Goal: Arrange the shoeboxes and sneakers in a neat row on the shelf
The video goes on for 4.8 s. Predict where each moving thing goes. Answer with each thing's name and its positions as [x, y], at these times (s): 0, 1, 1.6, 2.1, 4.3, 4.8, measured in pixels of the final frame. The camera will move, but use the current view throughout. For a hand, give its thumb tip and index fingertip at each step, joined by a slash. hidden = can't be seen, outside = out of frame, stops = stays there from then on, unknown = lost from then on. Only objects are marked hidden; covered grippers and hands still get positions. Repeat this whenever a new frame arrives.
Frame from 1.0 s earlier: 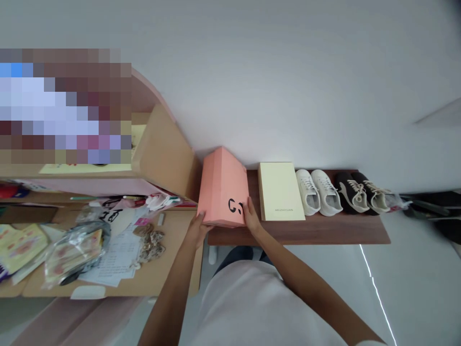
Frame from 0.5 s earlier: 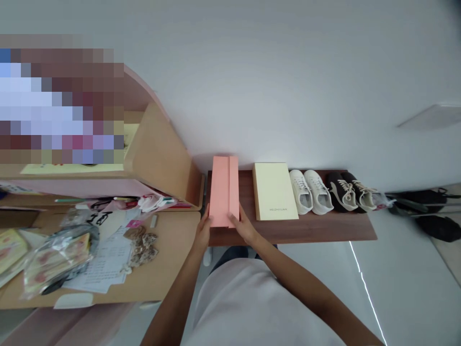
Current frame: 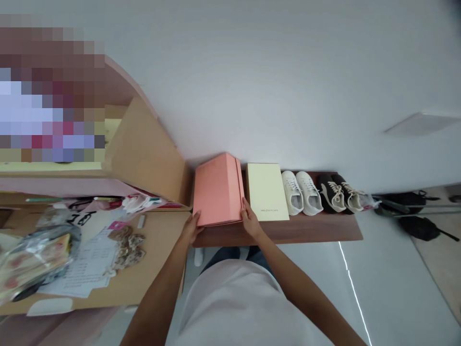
pale yellow shoebox: [267, 191] [270, 190] [278, 195] [269, 193] stops
black sneaker with cream laces: [332, 193] [332, 193] [332, 193] [332, 193] [342, 184] [345, 188]
black sneaker with cream laces: [349, 193] [349, 193] [349, 193] [349, 193] [365, 187] [364, 186]
left hand: [201, 212]/[201, 210] [253, 203]/[245, 197] [274, 220]/[266, 210] [263, 214]/[247, 207] [350, 201]/[349, 200] unknown
right hand: [242, 209]/[244, 199] [283, 207]/[284, 203] [287, 206]/[278, 210] unknown

